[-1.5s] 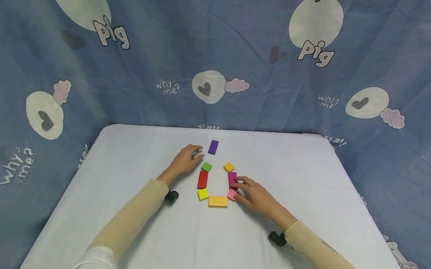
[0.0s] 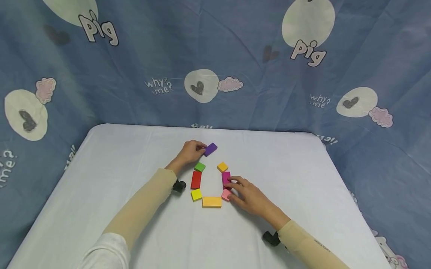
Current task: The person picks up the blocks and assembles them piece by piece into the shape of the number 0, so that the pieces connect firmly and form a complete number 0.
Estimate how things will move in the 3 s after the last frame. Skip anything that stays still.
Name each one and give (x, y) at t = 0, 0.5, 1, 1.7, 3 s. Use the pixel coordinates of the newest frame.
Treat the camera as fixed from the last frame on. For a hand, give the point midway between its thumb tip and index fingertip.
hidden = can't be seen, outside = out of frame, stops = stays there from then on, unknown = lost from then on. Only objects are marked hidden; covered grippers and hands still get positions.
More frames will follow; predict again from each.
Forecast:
purple rectangular block: (210, 149) (211, 151) (211, 154) (210, 158) (212, 161)
left hand: (200, 148) (202, 148) (203, 151) (202, 155) (204, 158)

